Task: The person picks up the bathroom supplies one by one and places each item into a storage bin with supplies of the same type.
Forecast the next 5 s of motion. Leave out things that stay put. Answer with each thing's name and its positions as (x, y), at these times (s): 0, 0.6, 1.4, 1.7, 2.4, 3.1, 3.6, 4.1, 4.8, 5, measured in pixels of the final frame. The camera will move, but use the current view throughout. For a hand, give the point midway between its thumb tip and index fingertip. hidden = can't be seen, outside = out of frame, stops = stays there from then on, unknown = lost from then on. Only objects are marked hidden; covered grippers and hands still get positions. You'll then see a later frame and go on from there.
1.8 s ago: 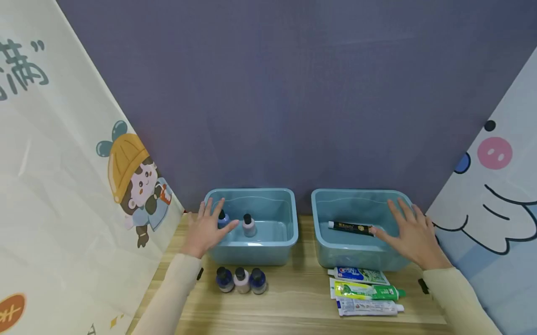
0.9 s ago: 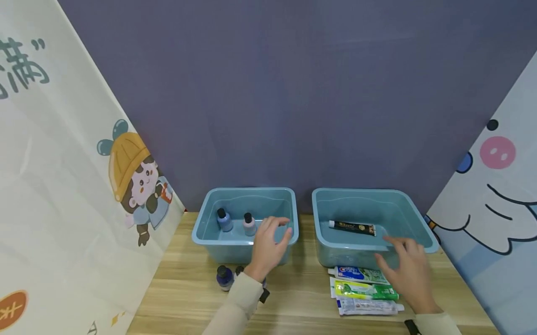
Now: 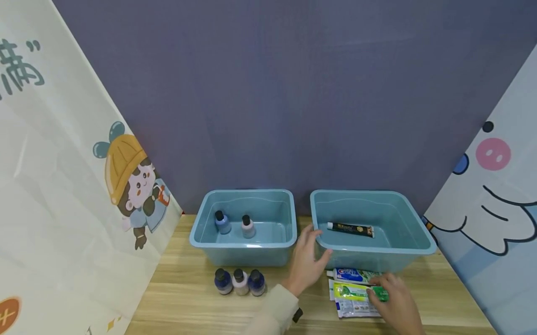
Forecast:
white toothpaste tube: (366, 309) (366, 309) (366, 311) (366, 312) (366, 313) (366, 314) (367, 314) (369, 307) (374, 301) (375, 300)
right hand: (373, 293) (369, 312) (370, 318) (369, 319) (371, 321) (372, 322) (374, 322) (374, 314) (381, 306) (382, 305)

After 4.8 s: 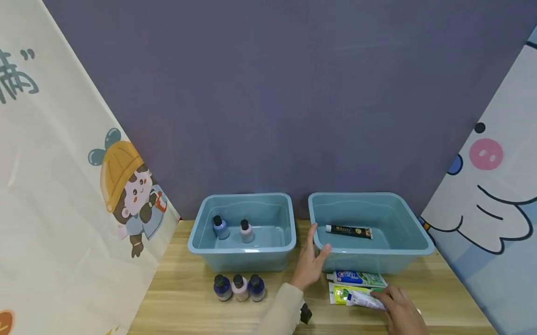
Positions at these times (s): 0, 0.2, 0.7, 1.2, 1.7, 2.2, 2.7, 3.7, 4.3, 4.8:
white toothpaste tube: (375, 302) (376, 302) (378, 299) (380, 293) (386, 286) (388, 282) (386, 278) (388, 260) (387, 247) (385, 239)
right hand: (381, 308) (383, 307) (385, 305) (386, 296) (388, 291) (391, 286) (392, 282) (396, 262) (396, 250) (392, 241)

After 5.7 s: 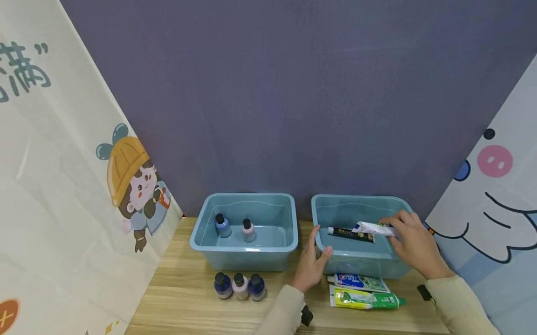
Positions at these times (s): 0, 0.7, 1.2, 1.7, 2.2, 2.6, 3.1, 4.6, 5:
white toothpaste tube: (384, 230) (375, 221) (372, 219) (368, 220) (365, 219) (362, 219) (359, 219) (353, 227) (357, 232)
right hand: (388, 232) (379, 223) (375, 220) (371, 222) (366, 220) (363, 220) (361, 221) (361, 231) (360, 229)

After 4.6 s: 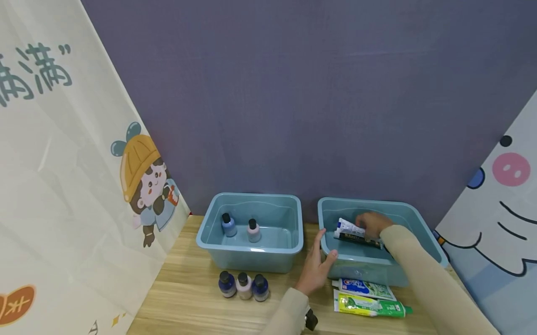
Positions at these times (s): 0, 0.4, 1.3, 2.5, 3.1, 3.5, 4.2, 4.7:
white toothpaste tube: (359, 232) (363, 237) (362, 254) stops
right hand: (367, 236) (366, 234) (361, 228) (381, 249) (378, 281) (375, 294) (370, 309) (367, 310)

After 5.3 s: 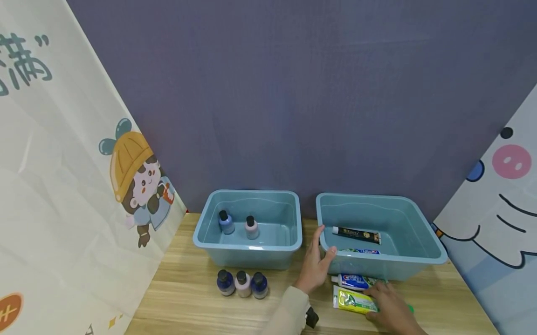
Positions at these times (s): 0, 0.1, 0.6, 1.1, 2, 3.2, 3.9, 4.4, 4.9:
yellow and green toothpaste tube: (371, 303) (371, 303) (372, 305) (372, 305) (372, 308) (374, 303) (378, 299) (380, 293) (384, 288)
right hand: (368, 310) (367, 311) (368, 312) (367, 313) (366, 313) (370, 308) (374, 301) (377, 295) (380, 290)

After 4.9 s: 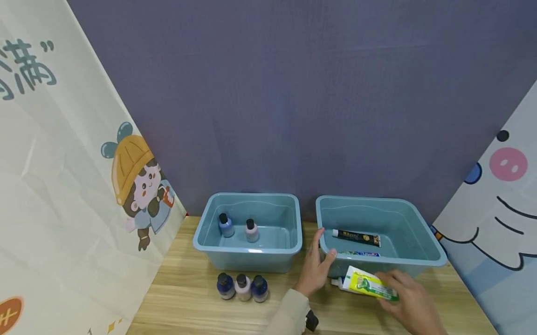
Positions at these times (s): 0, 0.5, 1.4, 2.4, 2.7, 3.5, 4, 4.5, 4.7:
yellow and green toothpaste tube: (383, 289) (388, 284) (393, 271) (393, 260) (391, 256) (393, 238) (392, 229) (389, 224) (388, 223)
right hand: (380, 292) (388, 286) (390, 274) (396, 262) (392, 257) (394, 239) (393, 233) (389, 228) (388, 226)

